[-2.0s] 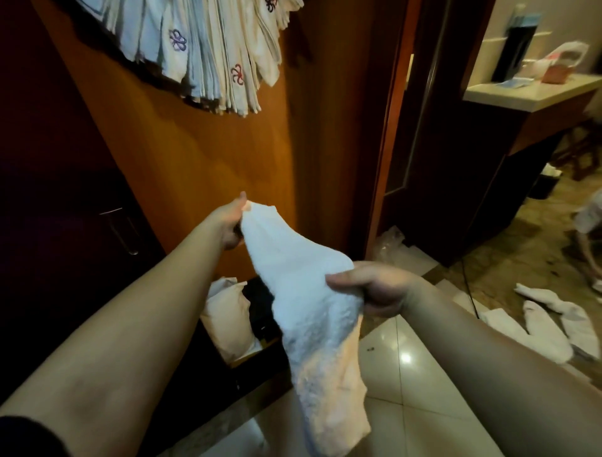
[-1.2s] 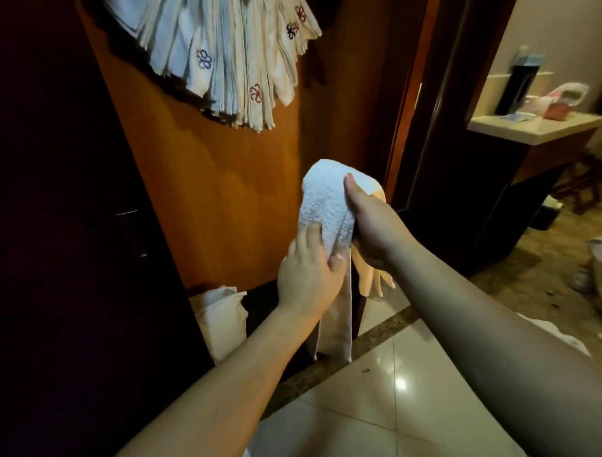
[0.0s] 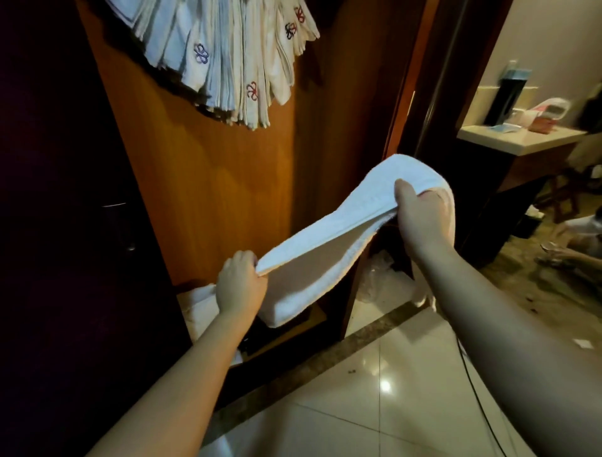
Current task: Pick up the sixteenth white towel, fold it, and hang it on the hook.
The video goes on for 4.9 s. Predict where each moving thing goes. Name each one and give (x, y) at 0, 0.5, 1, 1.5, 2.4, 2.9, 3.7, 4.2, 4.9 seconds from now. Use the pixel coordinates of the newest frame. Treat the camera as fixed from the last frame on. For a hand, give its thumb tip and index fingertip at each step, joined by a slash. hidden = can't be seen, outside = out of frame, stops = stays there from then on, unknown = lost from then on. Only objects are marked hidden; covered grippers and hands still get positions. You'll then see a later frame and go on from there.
white towel: (372, 203) (358, 214) (338, 242) (334, 243) (341, 261) (337, 205) (296, 137) (293, 95) outside
left hand: (259, 266)/(258, 267) (212, 251)/(204, 242) (200, 285)/(201, 272) (188, 280)/(196, 262) (224, 348)/(231, 320) (272, 297)/(276, 295) (268, 158)/(274, 166) (222, 78)/(238, 105) outside
right hand: (402, 179)/(393, 195) (417, 194)/(412, 192) (404, 215)/(403, 215) (399, 218)/(399, 223) (393, 227)/(391, 234) (365, 183)/(355, 189) (350, 95)/(340, 108) (370, 84)/(371, 93) outside/(344, 3)

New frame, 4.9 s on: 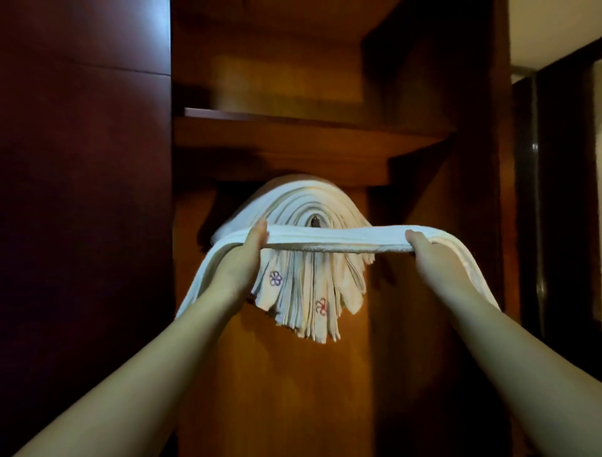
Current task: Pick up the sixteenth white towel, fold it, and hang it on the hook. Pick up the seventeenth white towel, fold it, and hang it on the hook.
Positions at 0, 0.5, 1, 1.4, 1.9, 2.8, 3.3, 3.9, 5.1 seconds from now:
white towel: (337, 237) (319, 184) (305, 170) (308, 175) (306, 176) (308, 176) (310, 176) hidden hidden
left hand: (266, 217)/(277, 235) (269, 168)/(270, 189) (261, 159)/(258, 176) (260, 173)/(266, 193) (254, 188)/(260, 198) unknown
right hand: (415, 231)/(410, 244) (383, 169)/(367, 191) (351, 156)/(342, 173) (352, 171)/(343, 188) (357, 191)/(349, 200) unknown

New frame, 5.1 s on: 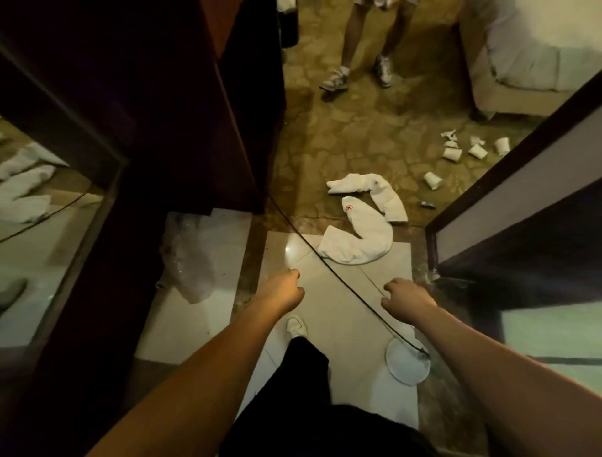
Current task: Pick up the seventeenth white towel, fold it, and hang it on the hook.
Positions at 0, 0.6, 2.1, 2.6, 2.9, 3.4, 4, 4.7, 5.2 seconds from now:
white towel with red flower: (365, 240) (365, 240) (353, 191) (351, 151) (363, 164) outside hidden hidden hidden
left hand: (299, 287)/(295, 285) (324, 225)/(321, 225) (346, 208)/(349, 210) (335, 127)/(324, 139) (299, 164)/(283, 161) outside/(46, 448) unknown
right hand: (382, 298)/(385, 290) (374, 235)/(377, 236) (363, 209)/(360, 209) (412, 89)/(407, 89) (459, 43)/(449, 25) (488, 150)/(443, 135) unknown

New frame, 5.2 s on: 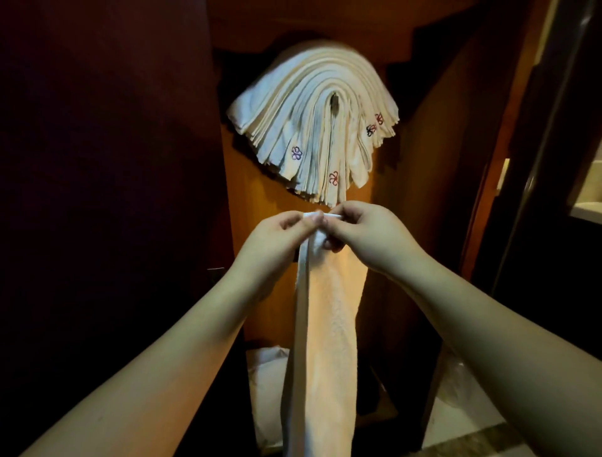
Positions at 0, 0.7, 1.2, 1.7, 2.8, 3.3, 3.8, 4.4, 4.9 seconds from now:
white towel with red flower: (325, 344) (313, 328) (331, 335) (329, 367) (314, 372) (321, 345) (345, 335) (323, 324) (328, 313)
left hand: (318, 213)/(325, 219) (288, 214)/(296, 219) (276, 222)/(285, 224) (286, 249)/(294, 252) (318, 269)/(331, 271) (289, 238)/(316, 243) (334, 228)/(341, 220) (325, 194)/(327, 200) (319, 176)/(321, 181)
right hand: (317, 214)/(321, 225) (379, 246)/(386, 249) (387, 224)/(389, 229) (383, 276)/(356, 276) (332, 262)/(308, 271) (338, 232)/(324, 254) (341, 199)/(323, 211) (356, 272)/(337, 287) (334, 283)/(345, 275)

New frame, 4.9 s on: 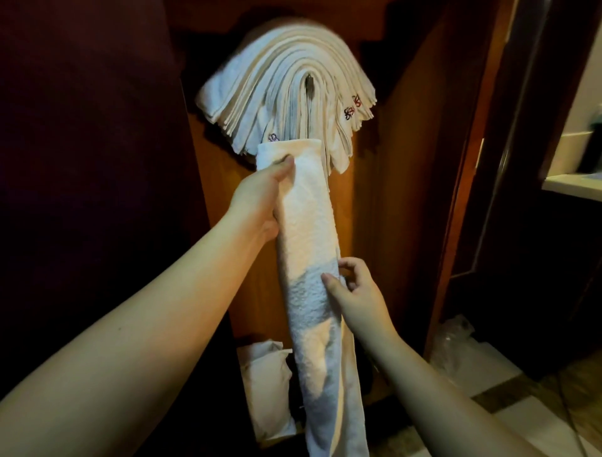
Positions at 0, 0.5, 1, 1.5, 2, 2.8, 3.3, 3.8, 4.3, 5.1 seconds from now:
white towel with red flower: (318, 306) (328, 295) (328, 307) (326, 317) (337, 279) (330, 217) (357, 216) (388, 239) (356, 245) (354, 258)
left hand: (298, 160)/(300, 167) (300, 146)/(303, 152) (308, 159)/(312, 169) (313, 177)/(312, 185) (284, 212)/(282, 220) (339, 273)/(324, 277) (300, 305)/(300, 303) (253, 309)/(256, 307) (208, 303)/(211, 290) (205, 306)/(211, 288)
right hand: (321, 274)/(333, 264) (350, 245)/(352, 253) (345, 331)/(320, 318) (347, 322)/(317, 310) (339, 223)/(320, 240) (331, 177)/(328, 206) (379, 159)/(369, 191) (441, 193)/(433, 202) (429, 208)/(431, 211) (428, 216)/(428, 222)

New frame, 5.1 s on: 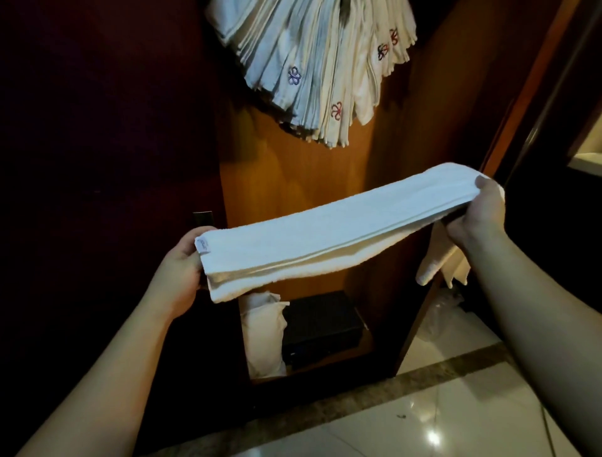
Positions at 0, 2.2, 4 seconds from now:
white towel with red flower: (381, 215) (393, 59) hidden
left hand: (215, 251)/(222, 232) (359, 80)/(363, 99) unknown
right hand: (468, 177)/(465, 185) (454, 6)/(439, 27) unknown

